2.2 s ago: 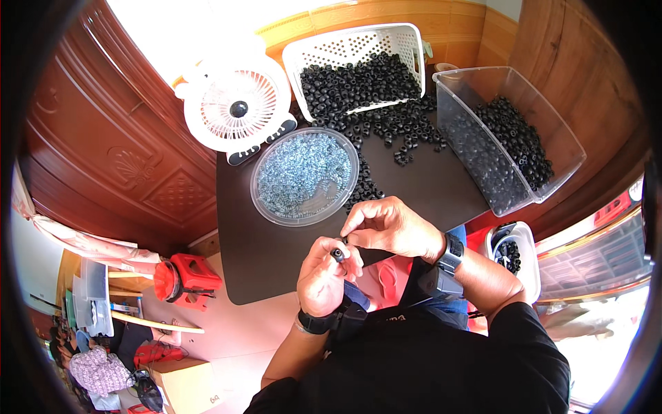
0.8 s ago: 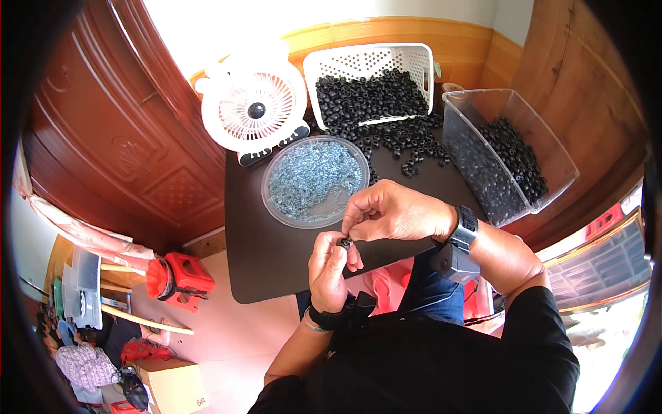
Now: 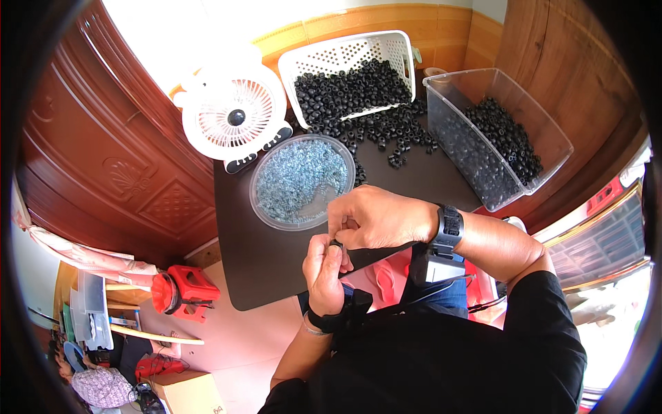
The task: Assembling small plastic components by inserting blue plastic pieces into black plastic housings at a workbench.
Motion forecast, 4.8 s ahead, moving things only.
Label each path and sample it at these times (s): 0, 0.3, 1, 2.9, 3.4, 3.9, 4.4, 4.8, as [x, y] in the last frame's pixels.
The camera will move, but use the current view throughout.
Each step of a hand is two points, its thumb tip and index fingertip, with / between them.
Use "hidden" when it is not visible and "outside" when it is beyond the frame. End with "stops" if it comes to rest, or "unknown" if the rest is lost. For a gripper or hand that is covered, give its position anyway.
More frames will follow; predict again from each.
left hand: [334, 245]/[342, 241] [332, 242]/[338, 238] [328, 238]/[336, 234] [320, 248]/[345, 223] [329, 242]/[349, 223] [335, 237]/[354, 225] [337, 239]/[354, 223] [340, 235]/[358, 232]
right hand: [342, 240]/[342, 239] [339, 237]/[338, 233] [340, 244]/[325, 232] [347, 252]/[342, 234] [350, 246]/[358, 236] [353, 245]/[361, 235] [358, 244]/[358, 233] [360, 247]/[362, 236]

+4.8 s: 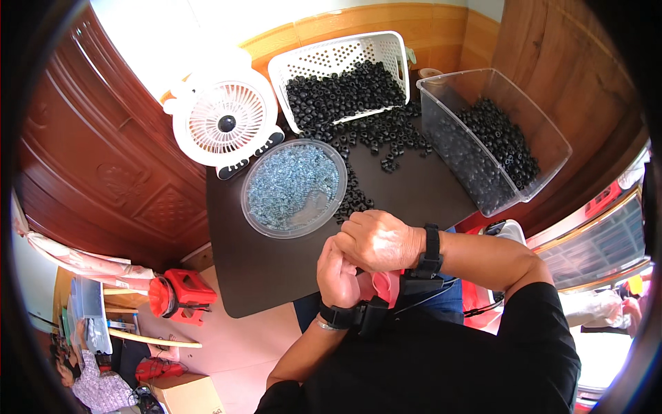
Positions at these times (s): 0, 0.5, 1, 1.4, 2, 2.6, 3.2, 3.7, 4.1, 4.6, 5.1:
left hand: [331, 244]/[350, 240] [326, 248]/[346, 239] [332, 266]/[356, 264] [264, 262]/[279, 255] [251, 242]/[261, 234] [250, 243]/[262, 235] [254, 240]/[267, 236] [248, 245]/[260, 239] [266, 253]/[274, 248] [319, 246]/[331, 245] unknown
right hand: [352, 255]/[354, 245] [349, 262]/[342, 243] [359, 280]/[365, 270] [498, 106]/[505, 85] [353, 208]/[357, 191] [343, 202]/[351, 188] [347, 198]/[349, 189] [344, 202]/[345, 195] [373, 203]/[371, 199] [367, 216]/[364, 208] [367, 225]/[361, 215]

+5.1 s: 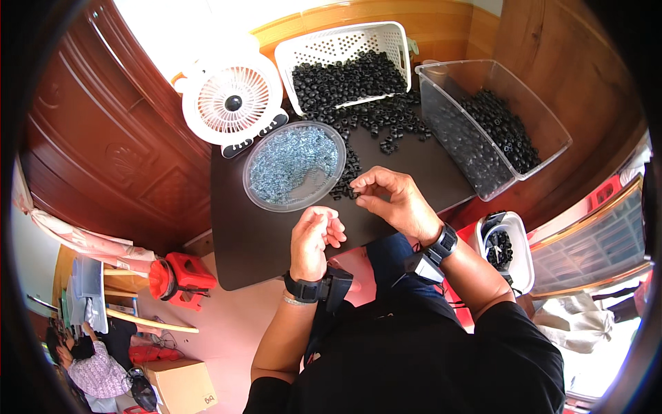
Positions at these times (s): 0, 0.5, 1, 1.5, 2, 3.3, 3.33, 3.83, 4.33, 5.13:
black plastic housing: hidden hidden hidden [324, 230] [320, 240] [286, 155] [286, 155] [282, 164] stops
right hand: [363, 199]/[358, 188] [377, 166]/[374, 160] [357, 187]/[353, 173] [333, 236]/[321, 222] [328, 245]/[317, 229] [305, 163]/[309, 161] [305, 162]/[309, 160] [296, 144]/[295, 153] [291, 157]/[292, 162] [291, 162]/[298, 168]

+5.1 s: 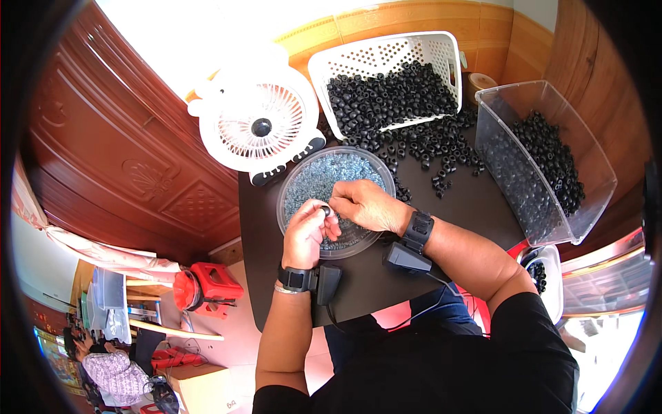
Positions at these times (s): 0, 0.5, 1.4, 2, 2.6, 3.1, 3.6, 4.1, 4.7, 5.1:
black plastic housing: [325, 210] [308, 205] [308, 206] [325, 210] [329, 213] [316, 213] [307, 207] [303, 208] [347, 306] [362, 317]
left hand: [321, 211]/[331, 212] [300, 207]/[313, 207] [302, 207]/[313, 205] [320, 210]/[329, 210] [327, 213]/[334, 215] [302, 207]/[315, 201] [301, 207]/[312, 207] [294, 209]/[307, 209] [343, 312]/[355, 302] [360, 323]/[369, 313]
right hand: [333, 202]/[339, 206] [334, 195]/[337, 199] [335, 196]/[335, 194] [332, 190]/[343, 199] [332, 200]/[343, 202] [326, 220]/[320, 206] [343, 196]/[345, 185] [435, 196]/[438, 190] [432, 199]/[426, 197] [377, 296]/[370, 294]

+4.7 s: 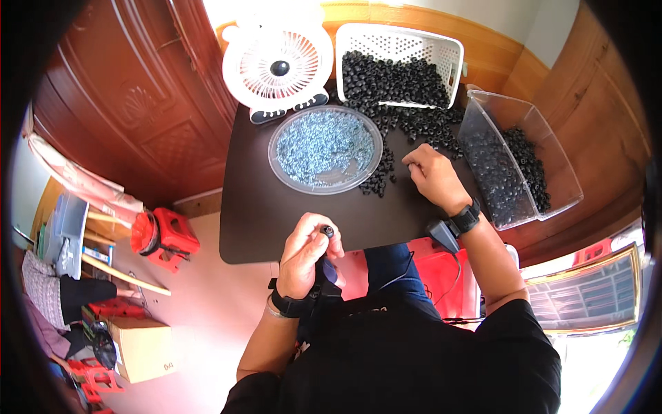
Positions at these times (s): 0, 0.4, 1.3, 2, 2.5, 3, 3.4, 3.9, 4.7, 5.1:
black plastic housing: [327, 231] [340, 244] [334, 242] [333, 237] [334, 237] [335, 237] [336, 238] [332, 238] [332, 233] [339, 237]
small black plastic insert: hidden [355, 224] [339, 229] [337, 229] [340, 230] [338, 232] hidden hidden hidden hidden
left hand: [324, 233]/[334, 231] [339, 246]/[346, 244] [326, 242]/[341, 243] [330, 239]/[340, 238] [332, 238]/[341, 237] [334, 239]/[341, 238] [334, 240]/[340, 241] [338, 240]/[340, 242] [324, 230]/[335, 234] [328, 235]/[350, 227]
right hand: [414, 166]/[409, 163] [360, 220]/[353, 218] [343, 225]/[338, 228] [343, 229]/[337, 226] [345, 231]/[344, 229] [345, 233]/[343, 232] [343, 233]/[342, 232] [341, 234]/[338, 228] [337, 240]/[327, 227] [342, 243]/[333, 224]

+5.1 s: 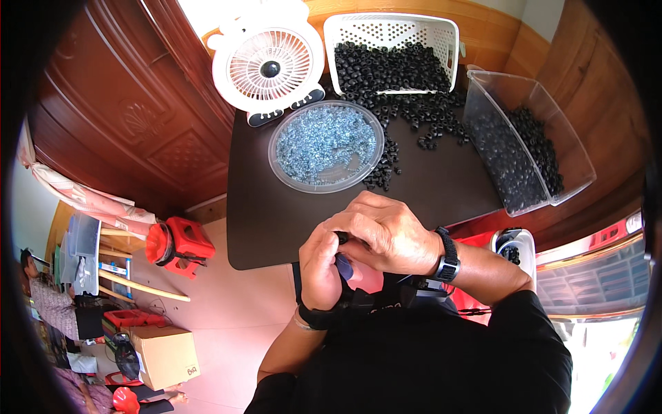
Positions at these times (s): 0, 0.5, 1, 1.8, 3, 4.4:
black plastic housing: [341, 237] [335, 232] [339, 245] [340, 238] [341, 219] [346, 231]
left hand: [329, 235]/[352, 225] [327, 235]/[347, 230] [325, 250]/[356, 240] [329, 238]/[351, 232] [332, 225]/[353, 227] [337, 232]/[355, 233]
right hand: [345, 242]/[332, 225] [342, 243]/[333, 222] [344, 256]/[342, 227] [350, 248]/[345, 227] [349, 229]/[363, 213] [354, 238]/[350, 216]

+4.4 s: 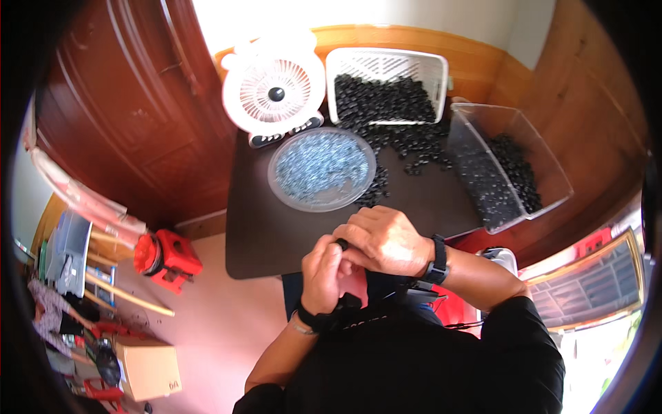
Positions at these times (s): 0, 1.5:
left hand: [333, 244]/[348, 247] [240, 229]/[249, 234]
right hand: [348, 250]/[345, 230] [411, 195]/[416, 196]

